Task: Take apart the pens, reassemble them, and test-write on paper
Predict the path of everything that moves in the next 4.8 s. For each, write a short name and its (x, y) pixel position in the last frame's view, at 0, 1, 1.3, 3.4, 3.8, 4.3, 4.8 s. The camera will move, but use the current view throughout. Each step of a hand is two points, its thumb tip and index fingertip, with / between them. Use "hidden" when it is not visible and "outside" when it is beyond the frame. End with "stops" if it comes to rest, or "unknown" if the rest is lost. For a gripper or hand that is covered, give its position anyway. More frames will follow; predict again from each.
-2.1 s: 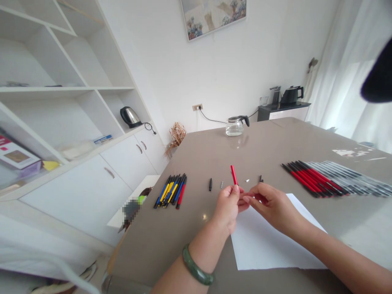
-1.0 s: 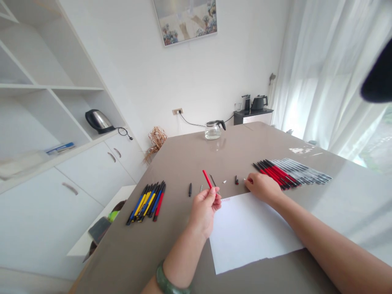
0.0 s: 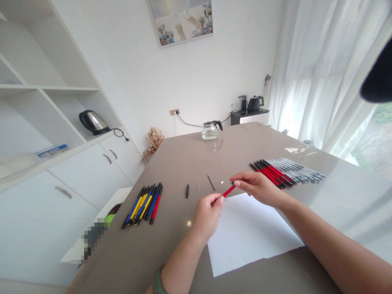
red pen barrel: (228, 192) (249, 177) (249, 177) (250, 177) (229, 177) (211, 196) (213, 193)
white paper sheet: (250, 230) (250, 230) (250, 230) (243, 234) stops
left hand: (225, 197)/(228, 197) (240, 222)/(245, 211) (242, 229)/(245, 213) (238, 239)/(233, 221) (229, 211)/(225, 197) (213, 195)/(218, 199) (219, 197)/(219, 197)
right hand: (237, 183)/(231, 182) (256, 181)/(260, 184) (257, 176)/(260, 184) (255, 181)/(260, 186) (234, 184)/(236, 192) (225, 206)/(225, 210) (244, 174)/(245, 177)

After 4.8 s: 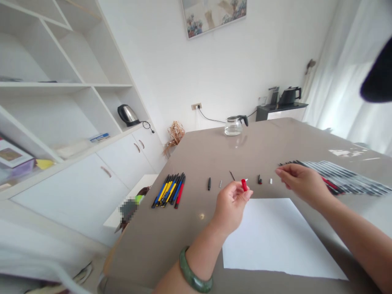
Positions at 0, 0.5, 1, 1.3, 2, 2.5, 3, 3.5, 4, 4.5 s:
red pen barrel: (244, 186) (263, 197) (266, 201) (265, 201) (266, 202) (265, 200) (263, 196) (262, 198) (259, 195) (262, 199)
small white pen plunger: (271, 180) (271, 180) (271, 180) hidden hidden hidden (279, 179) (274, 184) (266, 190) (261, 182)
left hand: (252, 192)/(251, 192) (267, 201)/(271, 199) (264, 200)/(271, 199) (263, 200)/(271, 199) (264, 202)/(271, 199) (264, 202)/(270, 199) (265, 200)/(269, 198) (264, 200)/(269, 199) (261, 200)/(266, 198) (266, 201)/(270, 200)
right hand: (279, 172)/(279, 176) (287, 170)/(285, 173) (280, 178)/(277, 180) (276, 181)/(275, 183) (276, 180)/(275, 182) (277, 180)/(279, 185) (286, 175)/(281, 175) (281, 176)/(277, 178) (280, 186)/(274, 185) (275, 184)/(267, 187)

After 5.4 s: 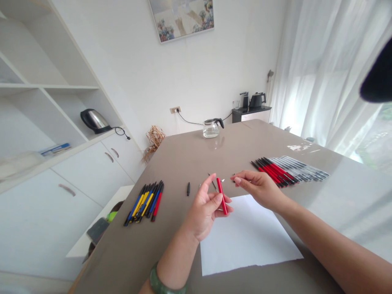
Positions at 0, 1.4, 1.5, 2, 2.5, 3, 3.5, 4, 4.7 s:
red pen barrel: (222, 196) (211, 188) (212, 188) (214, 190) (207, 186) (205, 188) (204, 189) (199, 187) (202, 186)
small white pen plunger: (233, 179) (229, 189) (226, 201) (224, 201) hidden hidden hidden (210, 196) hidden
black pen end cap: (234, 177) (234, 177) (234, 177) (234, 177) (234, 177) (230, 180) (228, 182) (214, 183) (218, 195)
left hand: (221, 193)/(217, 178) (212, 188)/(203, 177) (212, 188)/(203, 178) (215, 190)/(206, 178) (210, 187)/(208, 181) (209, 189)/(208, 186) (208, 189)/(207, 185) (199, 184)/(191, 176) (201, 184)/(192, 178)
right hand: (237, 181)/(233, 183) (232, 191)/(229, 190) (229, 204)/(227, 197) (227, 204)/(229, 212) (239, 178)/(238, 181) (226, 179)/(227, 183) (231, 176)/(236, 179) (225, 185)/(224, 186) (220, 199)/(223, 201)

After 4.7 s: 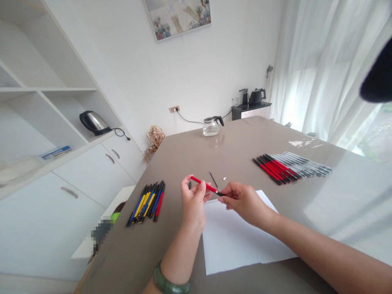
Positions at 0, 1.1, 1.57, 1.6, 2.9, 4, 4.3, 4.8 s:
red pen barrel: (204, 185) (209, 186) (210, 185) (210, 185) (221, 194) (221, 192) (201, 182) (200, 181)
small white pen cam: (224, 178) (224, 178) (224, 178) (224, 178) (230, 186) (228, 189) hidden hidden
thin ink refill: (214, 180) (214, 180) (214, 180) (214, 180) (214, 180) (214, 180) (214, 180) (224, 173)
left hand: (203, 183)/(193, 177) (209, 185)/(201, 177) (215, 188)/(201, 174) (214, 188)/(201, 174) (223, 195)/(229, 195) (220, 193)/(226, 191) (207, 185)/(204, 180) (205, 185)/(204, 180)
right hand: (223, 198)/(225, 200) (221, 199)/(227, 202) (220, 201)/(227, 205) (220, 202)/(227, 205) (236, 185)/(232, 186) (232, 190)/(231, 192) (230, 188)/(229, 192) (212, 187)/(213, 185)

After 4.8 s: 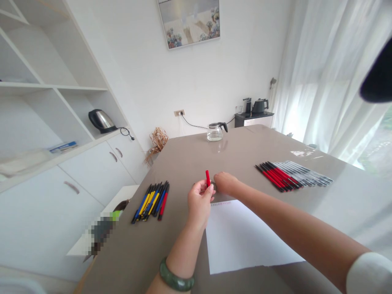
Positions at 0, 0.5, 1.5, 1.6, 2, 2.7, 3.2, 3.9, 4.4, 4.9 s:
red pen barrel: (208, 182) (221, 190) (226, 193) (227, 192) (221, 184) (191, 176) (208, 180) (227, 190) (228, 191) (195, 174)
thin ink refill: (232, 175) (246, 167) (241, 182) (241, 181) (229, 169) (190, 157) (213, 161) (240, 176) (239, 179) (195, 156)
small metal spring: (206, 187) (206, 187) (206, 187) (206, 187) hidden hidden hidden (253, 164) (246, 172) (195, 149)
left hand: (213, 186)/(212, 182) (225, 194)/(224, 191) (228, 196)/(230, 195) (228, 196)/(230, 194) (222, 189)/(222, 186) (196, 178)/(195, 176) (211, 184)/(212, 182) (229, 195)/(230, 193) (230, 196)/(231, 194) (199, 178)/(198, 174)
right hand: (217, 189)/(217, 188) (246, 170)/(244, 170) (243, 186)/(240, 193) (243, 183)/(239, 190) (239, 183)/(233, 181) (202, 188)/(207, 187) (220, 180)/(218, 182) (259, 162)/(255, 161) (248, 172)/(245, 171) (226, 188)/(227, 193)

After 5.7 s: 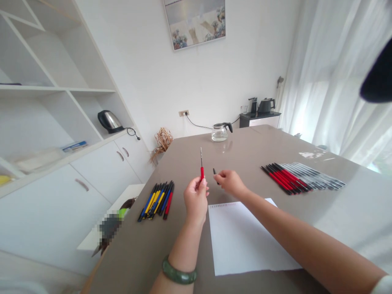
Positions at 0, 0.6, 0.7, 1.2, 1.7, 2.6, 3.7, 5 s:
red pen barrel: (202, 176) (238, 190) (238, 191) (239, 192) (240, 191) (241, 195) stops
thin ink refill: (202, 158) (249, 177) (249, 177) (251, 180) hidden hidden hidden hidden
small metal spring: (201, 152) (254, 172) (254, 172) (256, 174) hidden hidden hidden hidden
black pen grip tip: (216, 176) (283, 160) (282, 160) (279, 161) (260, 176) (260, 181) (257, 188) (255, 189)
left hand: (206, 181)/(206, 177) (239, 195)/(240, 193) (238, 195)/(240, 193) (240, 197)/(241, 195) (239, 195)/(242, 194) (241, 199)/(243, 198) (241, 200)/(239, 203) (237, 198)/(237, 206)
right hand: (217, 177)/(219, 183) (278, 164)/(281, 163) (278, 164)/(281, 163) (275, 165)/(279, 165) (257, 180)/(255, 172) (257, 178)/(264, 189) (253, 181)/(263, 195) (251, 182)/(262, 195)

